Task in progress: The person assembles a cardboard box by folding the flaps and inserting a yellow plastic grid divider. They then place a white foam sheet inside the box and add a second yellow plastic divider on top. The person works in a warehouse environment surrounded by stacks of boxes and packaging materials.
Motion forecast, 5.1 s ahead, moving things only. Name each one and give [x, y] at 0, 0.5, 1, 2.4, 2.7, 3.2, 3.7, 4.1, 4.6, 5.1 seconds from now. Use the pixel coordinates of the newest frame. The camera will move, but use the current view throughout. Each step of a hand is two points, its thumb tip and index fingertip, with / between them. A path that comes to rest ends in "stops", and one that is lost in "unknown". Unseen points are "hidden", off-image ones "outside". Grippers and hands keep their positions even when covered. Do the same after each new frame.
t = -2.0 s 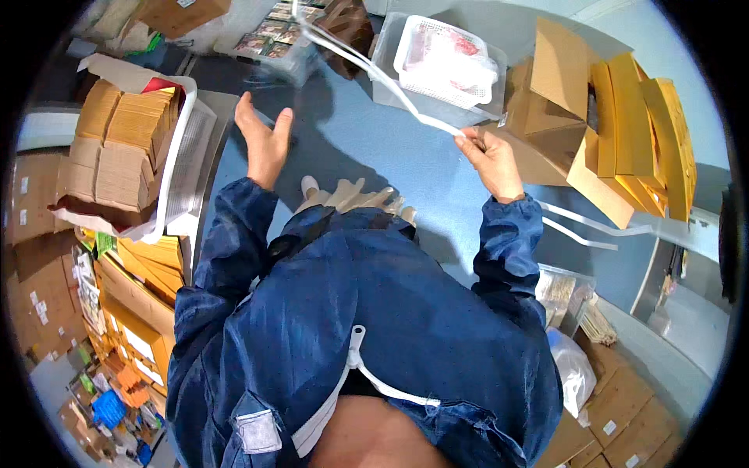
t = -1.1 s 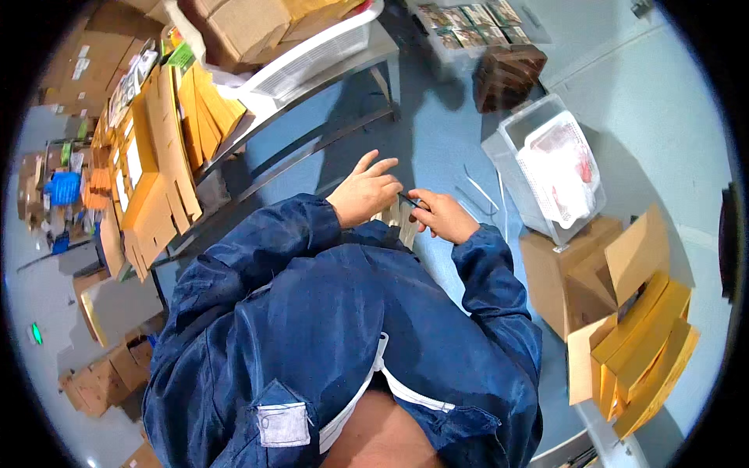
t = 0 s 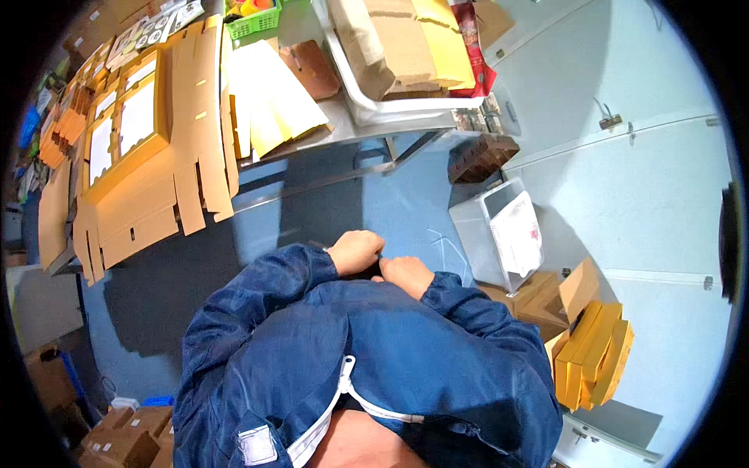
brown wrapping paper: [360, 44] [357, 28] [348, 20] [340, 6] stops
yellow cardboard divider strip: hidden hidden hidden [286, 2] [207, 66] [163, 150] [121, 170] [104, 165] [92, 153] [107, 150]
yellow cardboard divider strip: hidden hidden hidden hidden hidden [268, 146] [258, 163] [250, 176] stops
left hand: [375, 255]/[375, 251] [382, 140]/[381, 136] [363, 81]/[367, 82] [306, 8]/[325, 4] [233, 67]/[243, 59] [148, 196]/[157, 194] [127, 175]/[131, 166] [98, 160]/[107, 148] [72, 152]/[80, 142] [81, 182]/[79, 168]
right hand: [374, 280]/[387, 271] [398, 61]/[399, 56] [375, 59]/[377, 53] [349, 53]/[349, 23] [270, 101]/[266, 55] [210, 149]/[190, 122] [138, 176]/[129, 142] [124, 171]/[121, 148] [126, 164]/[131, 137] [149, 120]/[150, 108]

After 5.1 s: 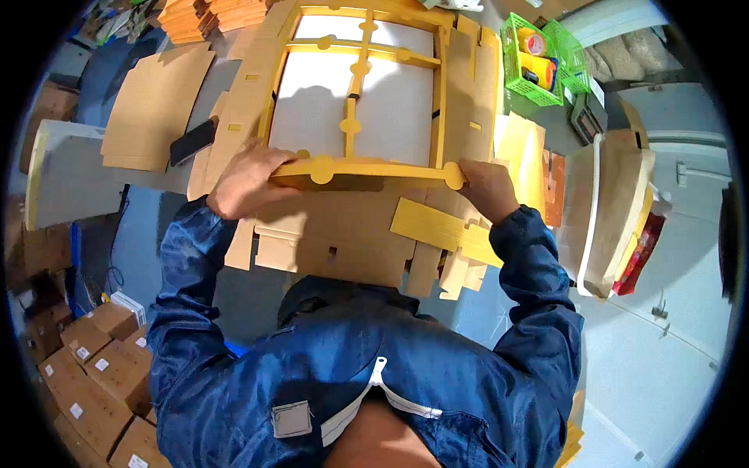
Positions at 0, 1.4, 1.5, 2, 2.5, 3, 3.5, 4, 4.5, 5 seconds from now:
yellow cardboard divider strip: [369, 173] [352, 98] [354, 97] [358, 102] [356, 102] [356, 103] [348, 108] [355, 104] [355, 104] [366, 111]
left hand: [293, 186]/[290, 153] [282, 116]/[274, 102] [301, 103]/[303, 87] [360, 116]/[349, 114] [357, 115]/[349, 114] [371, 112]/[361, 102] [408, 123]/[408, 120] [350, 120]/[341, 93] [267, 146]/[262, 148] [260, 151]/[267, 151]
right hand: [451, 187]/[458, 172] [314, 98]/[323, 80] [350, 104]/[362, 86] [366, 106]/[376, 105] [363, 107]/[370, 109] [390, 107]/[396, 91] [425, 158]/[432, 164] [428, 143]/[442, 128] [380, 119]/[392, 94] [439, 166]/[445, 158]

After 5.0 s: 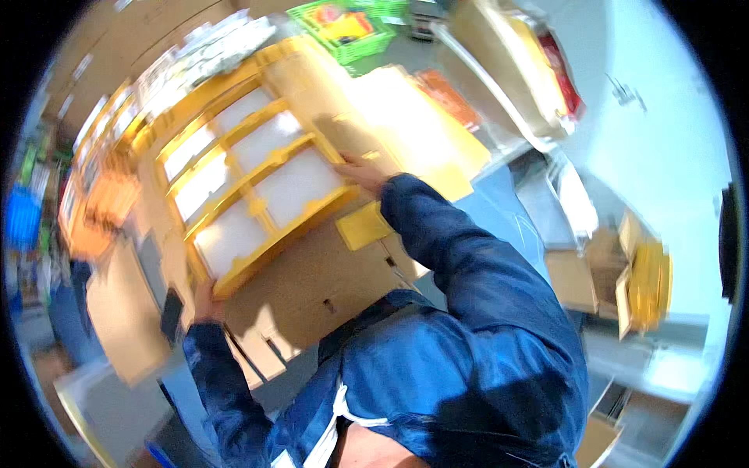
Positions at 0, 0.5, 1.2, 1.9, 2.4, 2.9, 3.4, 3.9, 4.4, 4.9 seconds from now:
yellow cardboard divider strip: [248, 185] [297, 182] [664, 237] [680, 266] hidden hidden hidden hidden hidden hidden
yellow cardboard divider strip: [366, 226] [366, 226] [366, 226] [366, 226] [366, 226] [366, 226] [397, 192] [404, 124] hidden hidden
yellow box with grid compartments and white lining: [240, 170] [287, 151] [665, 247] [675, 276] [674, 264] stops
yellow and brown cardboard box blank: [298, 281] [298, 281] [298, 281] [298, 281] [298, 281] [298, 281] [298, 281] [268, 203] [270, 206] [271, 198]
left hand: [213, 279]/[219, 274] [215, 296]/[219, 285] [632, 230]/[629, 230] [674, 260]/[670, 257] [639, 290]/[637, 291] [501, 274]/[495, 265] [304, 333]/[297, 325] [225, 299]/[219, 296] [200, 297]/[186, 309] [201, 281]/[194, 278]
right hand: [330, 167]/[333, 156] [443, 221]/[436, 187] [621, 378]/[623, 361] [608, 362]/[609, 361] [614, 347]/[615, 342] [577, 292]/[574, 284] [422, 206]/[408, 183] [402, 149]/[401, 124] [380, 155]/[383, 138] [361, 146]/[361, 127]

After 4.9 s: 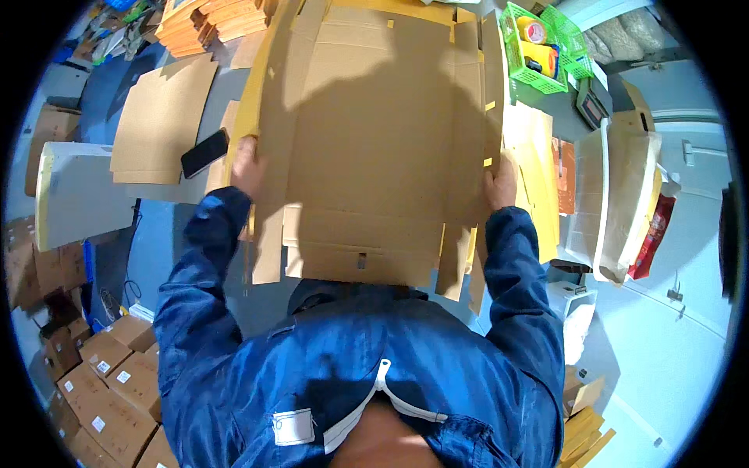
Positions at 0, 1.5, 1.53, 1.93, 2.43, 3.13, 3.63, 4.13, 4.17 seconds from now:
yellow and brown cardboard box blank: [374, 135] [376, 149] [375, 152] [370, 165] [376, 170] [374, 158] [375, 153] [381, 154] [382, 154]
left hand: [263, 153]/[257, 144] [291, 143]/[291, 126] [291, 143]/[295, 125] [257, 217]/[285, 203] [268, 220]/[287, 211] [297, 209]/[296, 207] [329, 194]/[326, 194] [362, 224]/[359, 217] [361, 225]/[358, 218]
right hand: [485, 168]/[496, 153] [463, 150]/[476, 135] [463, 151]/[477, 134] [472, 233]/[449, 214] [444, 231]/[447, 226] [421, 218]/[428, 213] [405, 218]/[411, 212] stops

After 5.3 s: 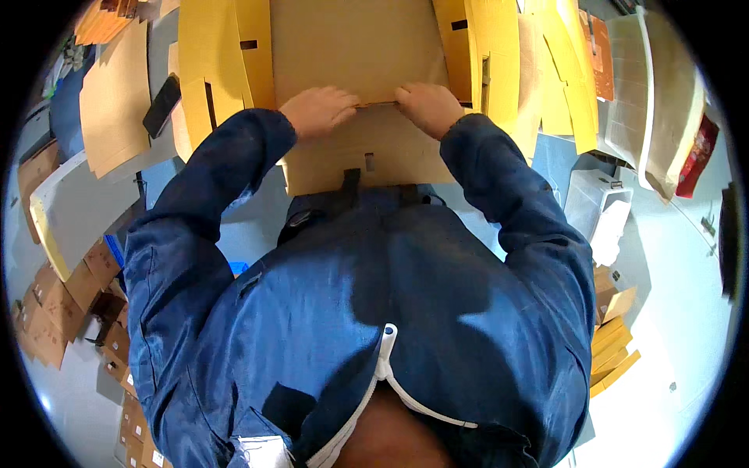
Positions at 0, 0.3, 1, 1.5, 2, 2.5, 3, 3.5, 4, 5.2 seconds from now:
yellow and brown cardboard box blank: [355, 41] [356, 37] [359, 54] [349, 35] [346, 31] [350, 33] outside [356, 7] [381, 9] [363, 4]
left hand: [350, 113]/[356, 103] [352, 108]/[351, 101] [357, 116]/[379, 104] [292, 65]/[298, 61] [308, 146]/[312, 115] [312, 147]/[311, 135] [355, 161]/[360, 129] [188, 86]/[183, 68] [246, 30]/[262, 22] [283, 87]/[291, 81]
right hand: [403, 102]/[404, 100] [403, 99]/[403, 96] [412, 181]/[397, 160] [409, 105]/[417, 100] [463, 103]/[459, 88] [450, 107]/[453, 106] [464, 18]/outside [386, 88]/[365, 85] [435, 110]/[434, 111] [445, 90]/[443, 86]

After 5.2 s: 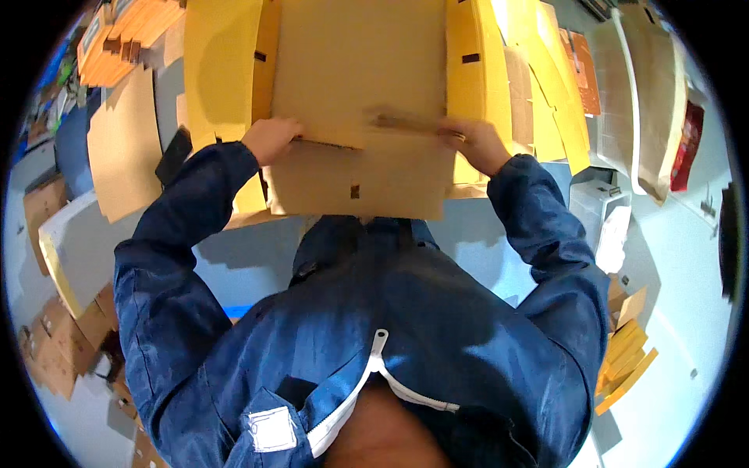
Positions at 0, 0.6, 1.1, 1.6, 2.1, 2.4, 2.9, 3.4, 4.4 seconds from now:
yellow and brown cardboard box blank: [360, 56] [360, 50] [360, 55] [356, 59] [355, 61] [359, 64] [357, 81] [349, 73] [352, 65]
left hand: [292, 142]/[299, 135] [351, 110]/[349, 105] [320, 126]/[322, 116] [334, 129]/[328, 120] [354, 124]/[350, 106] [376, 128]/[382, 118] [355, 173]/[359, 164] [310, 186]/[310, 154] [310, 174]/[311, 166]
right hand: [443, 136]/[442, 132] [398, 130]/[405, 126] [395, 132]/[402, 127] [388, 127]/[385, 118] [381, 143]/[373, 110] [388, 200]/[373, 173] [404, 175]/[404, 165] [421, 117]/[417, 104] [350, 184]/[339, 165]

